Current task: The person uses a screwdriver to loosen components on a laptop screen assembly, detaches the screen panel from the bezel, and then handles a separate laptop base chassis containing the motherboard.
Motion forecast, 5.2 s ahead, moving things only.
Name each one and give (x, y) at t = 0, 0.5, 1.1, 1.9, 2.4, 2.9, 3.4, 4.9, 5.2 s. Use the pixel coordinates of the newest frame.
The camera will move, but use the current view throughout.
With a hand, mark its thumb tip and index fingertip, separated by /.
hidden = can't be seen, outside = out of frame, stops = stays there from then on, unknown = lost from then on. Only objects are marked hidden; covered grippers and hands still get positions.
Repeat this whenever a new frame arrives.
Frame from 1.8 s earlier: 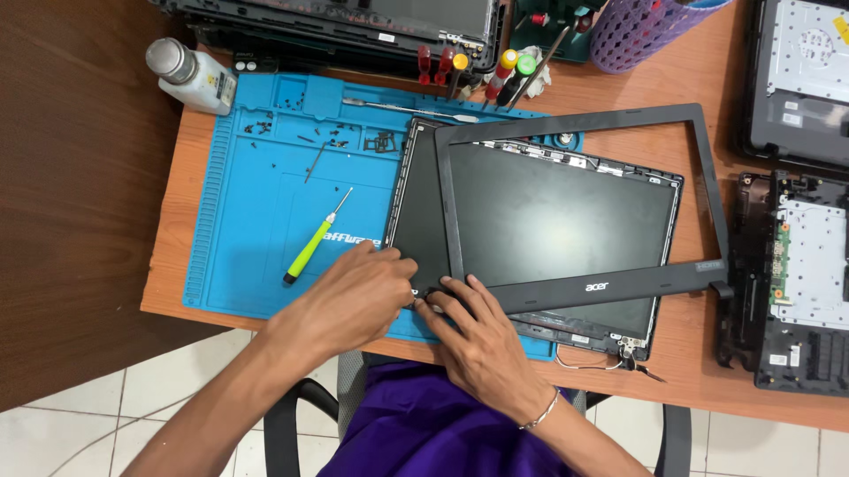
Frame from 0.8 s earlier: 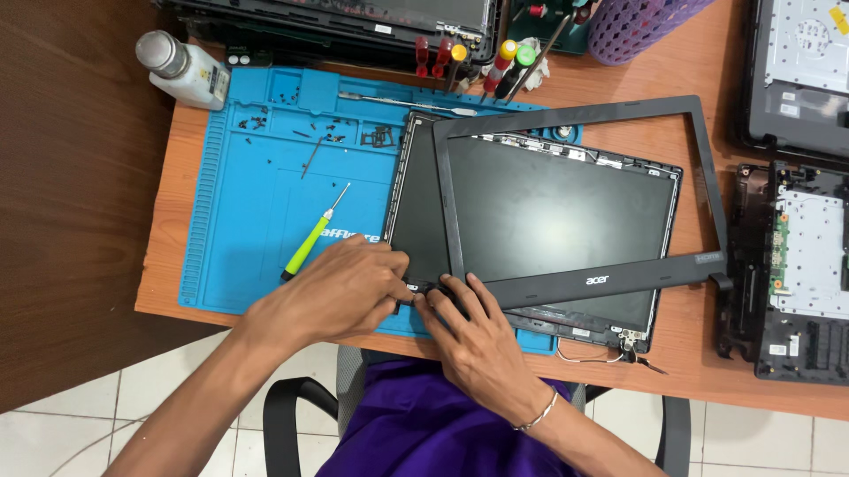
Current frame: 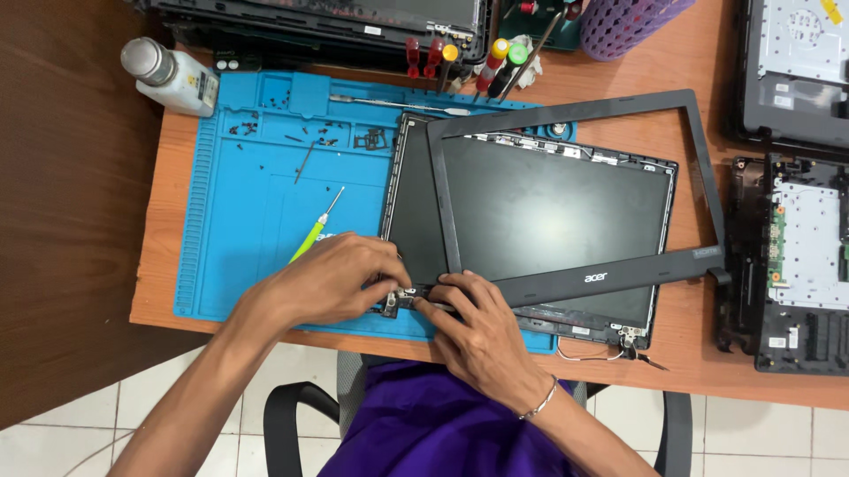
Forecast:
left hand: (390, 290)/(403, 286) (398, 302)/(395, 298) (401, 302)/(403, 303) (397, 297)/(397, 297) (394, 294)/(393, 290) (392, 296)/(385, 292) (391, 299)/(391, 297) (394, 291)/(384, 288) (397, 297)/(388, 289)
right hand: (440, 334)/(418, 300) (439, 332)/(415, 301) (437, 333)/(423, 320) (439, 334)/(436, 331) (437, 335)/(432, 328) (433, 339)/(435, 336) (428, 345)/(426, 332) (442, 340)/(436, 333) (433, 340)/(433, 332)

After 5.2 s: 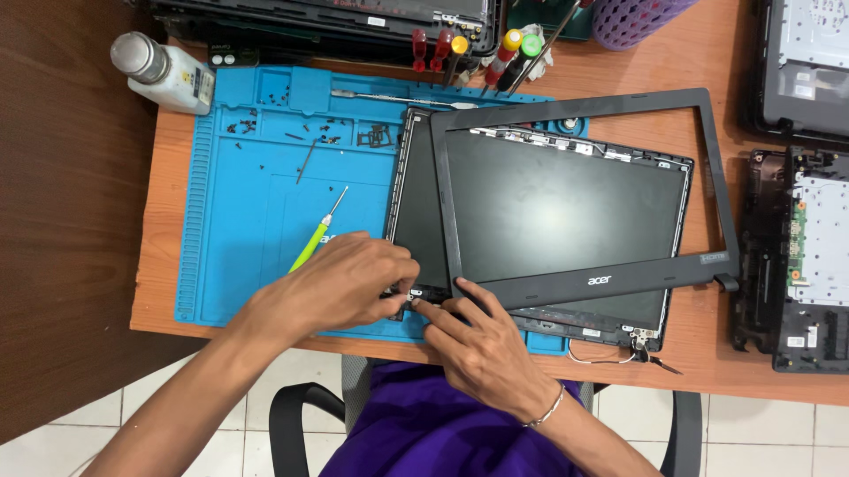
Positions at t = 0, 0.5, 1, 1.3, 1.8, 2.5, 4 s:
left hand: (400, 301)/(391, 293) (396, 299)/(391, 300) (380, 291)/(387, 295) (392, 295)/(395, 298) (389, 295)/(401, 290) (395, 306)/(388, 300) (383, 299)/(392, 303)
right hand: (438, 344)/(438, 336) (439, 348)/(435, 339) (445, 354)/(433, 343) stops

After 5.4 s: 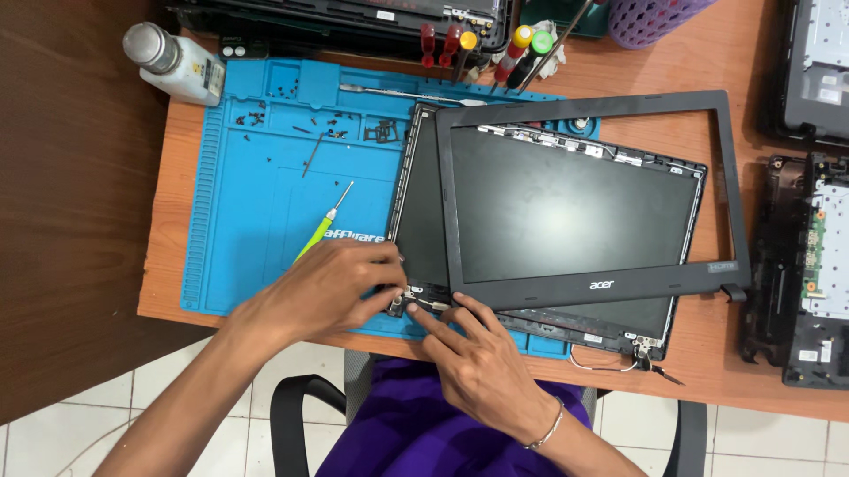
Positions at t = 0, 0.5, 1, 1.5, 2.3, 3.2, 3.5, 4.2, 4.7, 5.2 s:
green-handled screwdriver: (320, 233) (311, 236) (342, 306) (355, 301) (346, 300) (342, 294) (345, 287) (355, 286) (342, 286) (389, 274)
left hand: (397, 295)/(396, 288) (329, 229)/(310, 224) (352, 316)/(344, 308) (364, 312)/(348, 310) (363, 309)/(352, 298) (363, 308)/(355, 295) (360, 297)/(355, 288) (359, 297)/(359, 287) (345, 296)/(345, 285) (409, 300)/(399, 284)
right hand: (445, 358)/(436, 347) (445, 334)/(436, 322) (429, 315)/(423, 302) (425, 294)/(389, 268) (424, 279)/(402, 260) (425, 276)/(401, 259) (424, 275)/(403, 259) (435, 301)/(428, 288) (438, 334)/(420, 305) (434, 330)/(419, 303)

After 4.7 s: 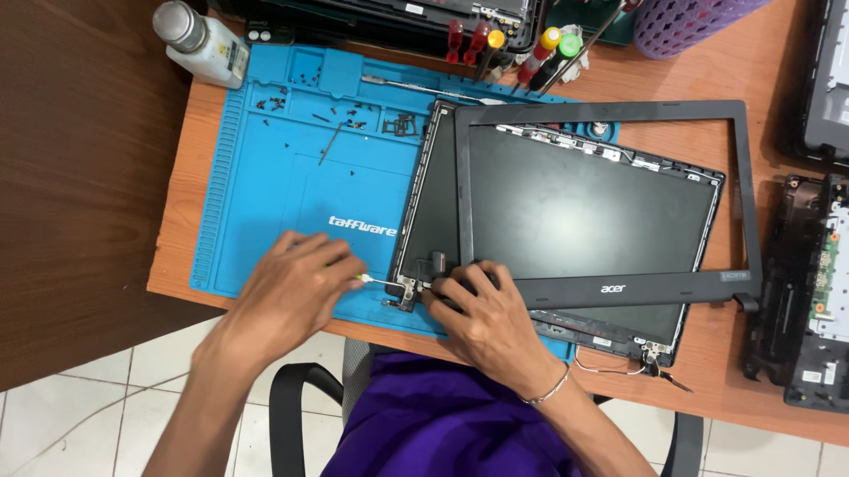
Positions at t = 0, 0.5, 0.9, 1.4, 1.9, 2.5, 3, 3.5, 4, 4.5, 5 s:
green-handled screwdriver: (356, 277) (403, 268) (410, 266) (410, 267) (414, 279) (417, 280) (407, 264) (414, 270) (393, 267) (391, 280) (399, 279)
left hand: (357, 287)/(358, 277) (421, 295)/(412, 278) (417, 286)/(403, 277) (422, 287)/(409, 278) (407, 291)/(398, 288) (413, 291)/(401, 285) (408, 285)/(403, 282) (420, 284)/(409, 280) (401, 276)/(412, 252) (358, 299)/(376, 291) (364, 293)/(374, 295)

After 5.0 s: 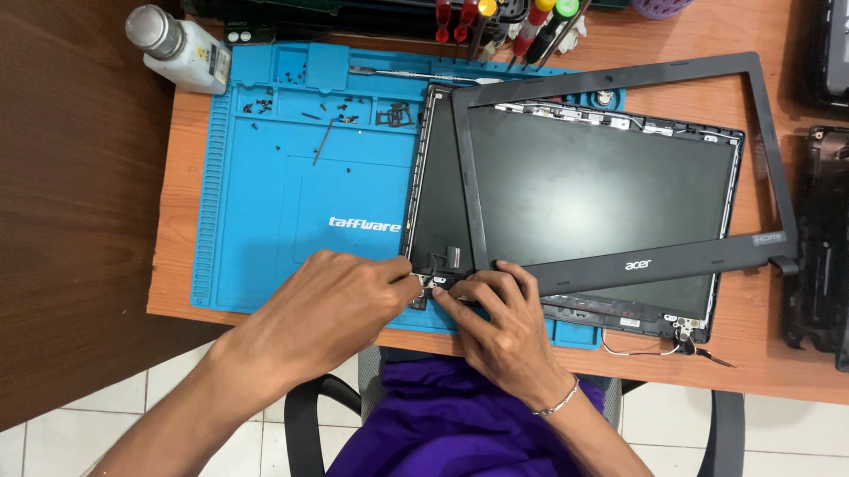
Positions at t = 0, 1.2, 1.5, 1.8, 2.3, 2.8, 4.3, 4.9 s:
green-handled screwdriver: (414, 276) (424, 269) (425, 268) (426, 267) (423, 268) (399, 261) (378, 292) (373, 292)
left hand: (379, 294)/(390, 294) (410, 258)/(398, 260) (406, 261)/(397, 261) (414, 261)/(408, 254) (413, 259)/(399, 263) (407, 274)/(401, 267) (387, 301)/(379, 297) (383, 302)/(391, 287)
right hand: (465, 321)/(437, 292) (463, 324)/(434, 289) (466, 325)/(437, 289) (467, 323)/(437, 290) (468, 320)/(439, 292) (462, 317)/(440, 291) (449, 306)/(439, 265) (447, 307)/(440, 266)

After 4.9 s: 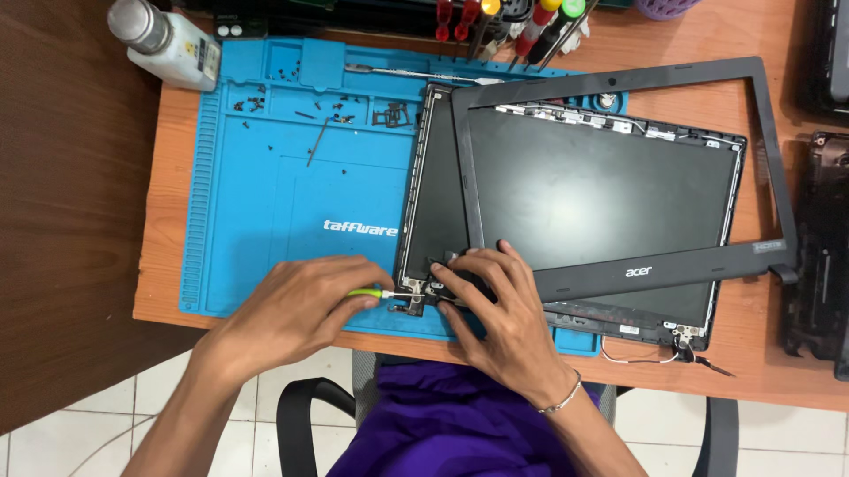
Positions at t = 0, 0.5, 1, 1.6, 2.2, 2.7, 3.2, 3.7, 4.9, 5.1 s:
green-handled screwdriver: (367, 293) (371, 293) (382, 296) (384, 295) (381, 285) (402, 279) (412, 274) (313, 246) (255, 237) (255, 237)
black Acer screen bezel: (624, 179) (624, 179) (624, 179) (624, 179) (624, 179) (624, 179) (624, 179) (624, 179) (642, 192) (648, 193)
left hand: (378, 304)/(385, 288) (373, 305)/(385, 287) (352, 302)/(385, 285) (360, 297)/(391, 286) (388, 294)/(394, 279) (427, 297)/(422, 294) (425, 294)/(402, 297) (342, 237)/(338, 254) (389, 276)/(389, 254) (422, 277)/(414, 254)
right hand: (443, 309)/(436, 267) (450, 315)/(440, 295) (447, 315)/(438, 297) (455, 326)/(440, 302) (464, 327)/(436, 300) (456, 319)/(442, 308) (452, 316)/(443, 300) (456, 335)/(430, 295) (534, 316)/(531, 265) (529, 314)/(528, 268)

